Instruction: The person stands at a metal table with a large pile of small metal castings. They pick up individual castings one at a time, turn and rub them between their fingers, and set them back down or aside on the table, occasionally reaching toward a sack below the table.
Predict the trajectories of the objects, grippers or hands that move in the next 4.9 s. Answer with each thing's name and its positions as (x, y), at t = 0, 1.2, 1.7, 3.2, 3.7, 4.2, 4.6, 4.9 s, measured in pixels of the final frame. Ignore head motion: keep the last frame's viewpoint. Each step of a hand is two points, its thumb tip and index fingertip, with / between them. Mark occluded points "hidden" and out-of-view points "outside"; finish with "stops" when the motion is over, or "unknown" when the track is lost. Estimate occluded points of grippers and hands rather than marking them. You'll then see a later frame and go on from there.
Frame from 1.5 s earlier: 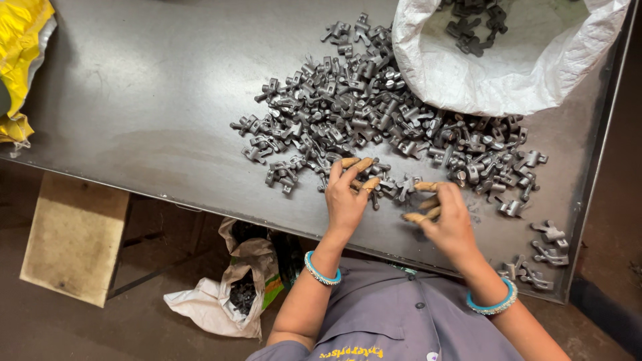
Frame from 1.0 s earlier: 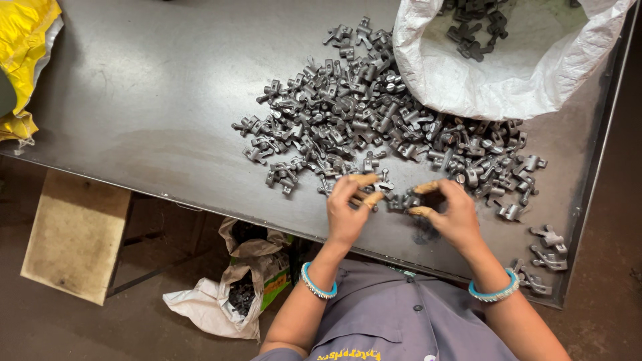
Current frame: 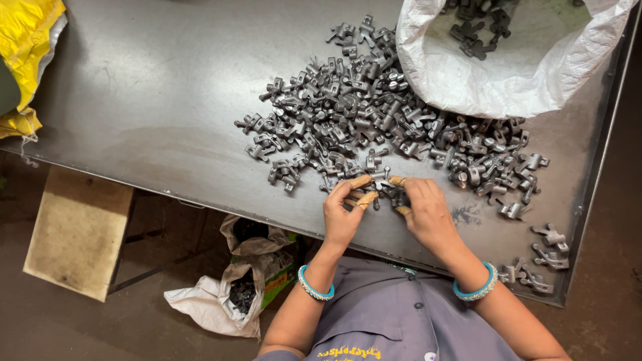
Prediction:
small grey metal casting: (397, 196) (407, 203) (450, 128) hidden hidden hidden hidden hidden
small grey metal casting: hidden hidden (385, 186) (396, 203) (405, 198) hidden hidden hidden
small grey metal casting: hidden hidden hidden hidden (390, 182) (374, 178) (406, 193) (415, 198)
left hand: (368, 199)/(367, 178) (384, 208)/(386, 192) (360, 194)/(356, 177) (380, 202)/(381, 189) (368, 196)/(370, 185) (361, 199)/(354, 182) (379, 206)/(377, 185) (395, 208)/(394, 186)
right hand: (403, 208)/(404, 180) (426, 209)/(422, 196) (450, 154)/(447, 139) (436, 185)/(401, 198) (413, 200)/(410, 197) (382, 188)/(381, 168) (413, 207)/(416, 185) (434, 204)/(437, 184)

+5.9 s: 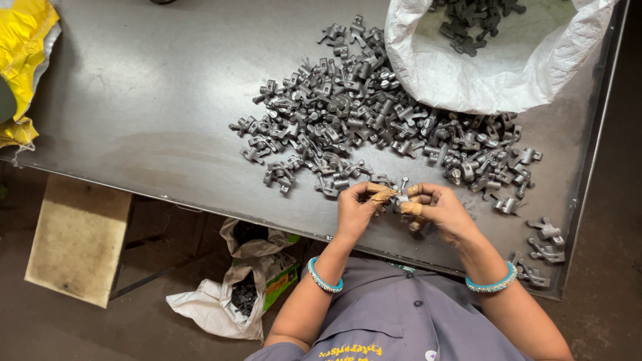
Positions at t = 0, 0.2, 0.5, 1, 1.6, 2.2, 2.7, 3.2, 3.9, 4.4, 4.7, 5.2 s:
small grey metal casting: (399, 199) (432, 173) hidden hidden hidden hidden hidden hidden hidden hidden hidden hidden
small grey metal casting: hidden (400, 191) (403, 194) (421, 195) hidden hidden hidden hidden hidden hidden hidden hidden
small grey metal casting: hidden hidden hidden hidden (402, 189) (414, 192) (415, 194) (451, 116) hidden hidden hidden hidden
small grey metal casting: hidden hidden hidden hidden hidden hidden hidden hidden (414, 213) (424, 208) (419, 203) (445, 123)
left hand: (387, 193)/(388, 190) (373, 188)/(373, 176) (375, 193)/(372, 172) (391, 200)/(389, 178) (350, 196)/(329, 161) (372, 204)/(357, 168) (401, 199)/(403, 182) (381, 197)/(374, 181) (379, 205)/(380, 184) (397, 211)/(402, 191) (390, 208)/(400, 192) (379, 186)/(375, 164)
right hand: (409, 204)/(406, 199) (434, 176)/(429, 166) (394, 210)/(409, 179) (435, 195)/(428, 185) (445, 164)/(451, 134) (420, 201)/(426, 177) (428, 190)/(425, 186) (445, 164)/(453, 140) (419, 228)/(415, 201) (435, 207)/(433, 197) (432, 203)/(422, 197) (443, 153)/(456, 123)

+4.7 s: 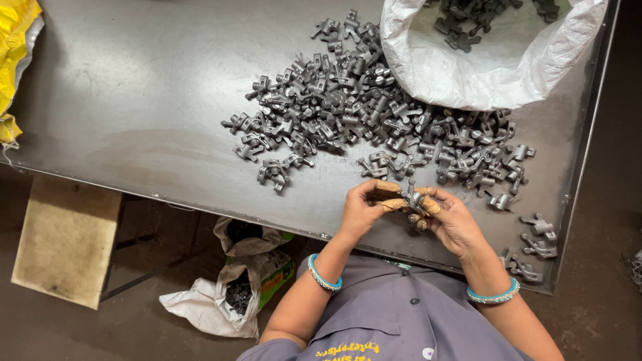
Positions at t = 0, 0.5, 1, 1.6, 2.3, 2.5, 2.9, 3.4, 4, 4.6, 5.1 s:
small grey metal casting: (413, 200) (440, 120) hidden hidden hidden hidden hidden hidden hidden hidden hidden
small grey metal casting: hidden (386, 195) (388, 194) (410, 201) hidden hidden hidden hidden hidden hidden hidden
small grey metal casting: hidden hidden hidden (399, 174) (381, 174) (383, 176) (407, 187) (408, 198) hidden hidden hidden
small grey metal casting: hidden hidden (375, 169) (378, 184) (376, 200) (376, 202) (379, 200) (383, 197) (389, 194) (405, 194) (405, 194)
left hand: (385, 205)/(395, 189) (374, 182)/(370, 161) (358, 169)/(374, 149) (360, 189)/(374, 170) (364, 211)/(364, 195) (363, 210)/(362, 196) (387, 198)/(382, 177) (392, 201)/(394, 191) (369, 185)/(368, 173) (385, 197)/(386, 176) (378, 177)/(370, 156)
right hand: (427, 199)/(416, 193) (437, 150)/(450, 119) (385, 204)/(397, 185) (416, 195)/(413, 193) (395, 186)/(379, 164) (388, 186)/(382, 167) (418, 194)/(421, 173) (420, 196)/(419, 191) (428, 170)/(440, 139) (416, 193)/(413, 185) (418, 194)/(415, 183)

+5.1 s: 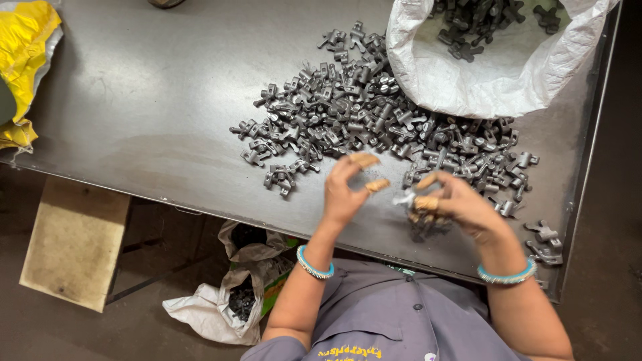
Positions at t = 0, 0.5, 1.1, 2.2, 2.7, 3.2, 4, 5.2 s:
small grey metal casting: (410, 178) (412, 175) (411, 203) hidden hidden hidden hidden hidden
small grey metal casting: hidden hidden hidden (392, 192) (411, 202) (402, 212) hidden hidden
small grey metal casting: hidden hidden hidden hidden (409, 184) (409, 184) (417, 206) hidden
small grey metal casting: hidden hidden hidden hidden hidden hidden (384, 197) (402, 204)
left hand: (382, 184)/(374, 162) (352, 161)/(343, 122) (363, 190)/(362, 153) (371, 203)/(363, 178) (395, 210)/(396, 191) (388, 203)/(393, 196) (370, 215)/(357, 177) (358, 214)/(341, 169)
right hand: (422, 201)/(420, 190) (390, 183)/(423, 165) (417, 215)/(429, 195) (395, 203)/(397, 182) (425, 205)/(428, 199) (413, 214)/(414, 213) (417, 213)/(427, 197) (392, 208)/(397, 193)

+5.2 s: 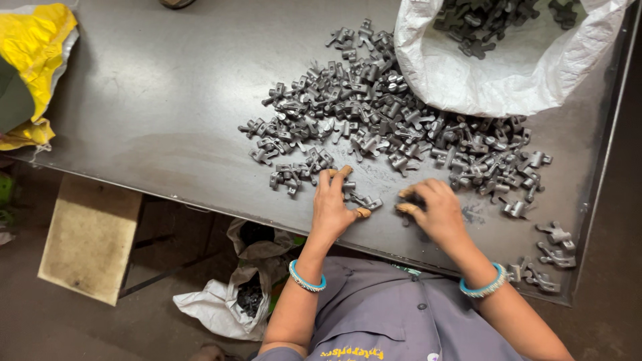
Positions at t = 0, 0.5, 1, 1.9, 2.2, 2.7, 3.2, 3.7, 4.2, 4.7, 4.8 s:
small grey metal casting: (409, 204) (426, 209) (437, 207) hidden hidden hidden hidden hidden hidden hidden hidden
small grey metal casting: (367, 202) (393, 202) (413, 209) (418, 208) (423, 208) (413, 202) (385, 188) (222, 209) hidden hidden hidden
small grey metal casting: hidden hidden hidden hidden hidden hidden hidden (414, 182) (417, 197) (418, 202) (425, 204)
left hand: (366, 213)/(348, 168) (391, 213)/(376, 167) (405, 213)/(396, 175) (393, 200)/(391, 179) (405, 204)/(407, 189) (396, 201)/(395, 190) (366, 192)/(363, 182) (210, 220)/(199, 219) (206, 248)/(199, 250) (245, 168)/(227, 164) (297, 156)/(280, 141)
right hand: (400, 207)/(404, 192) (424, 219)/(431, 203) (452, 205)/(447, 197) (419, 219)/(430, 202) (439, 204)/(431, 200) (438, 189)/(426, 191) (417, 189)/(419, 181) (415, 196)/(407, 175) (420, 215)/(407, 183) (426, 208)/(429, 194) (435, 203)/(434, 194)

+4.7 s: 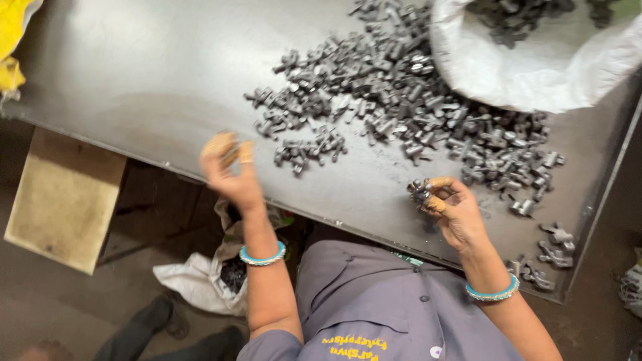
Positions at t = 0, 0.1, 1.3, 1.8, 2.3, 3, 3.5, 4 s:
small grey metal casting: hidden hidden (413, 193) (269, 191) hidden hidden hidden hidden
small grey metal casting: hidden hidden hidden hidden hidden (423, 190) (408, 195) hidden
left hand: (247, 139)/(228, 133) (303, 132)/(288, 115) (397, 202)/(398, 180) (255, 194)/(253, 193) (187, 287)/(188, 291) (404, 190)/(405, 166) (407, 185)/(403, 180) (376, 158)/(376, 142)
right hand: (427, 198)/(432, 184) (437, 194)/(436, 185) (420, 217)/(427, 192) (451, 192)/(455, 171) (458, 183)/(465, 173) (435, 198)/(438, 184) (420, 197)/(415, 192) (396, 183)/(412, 167)

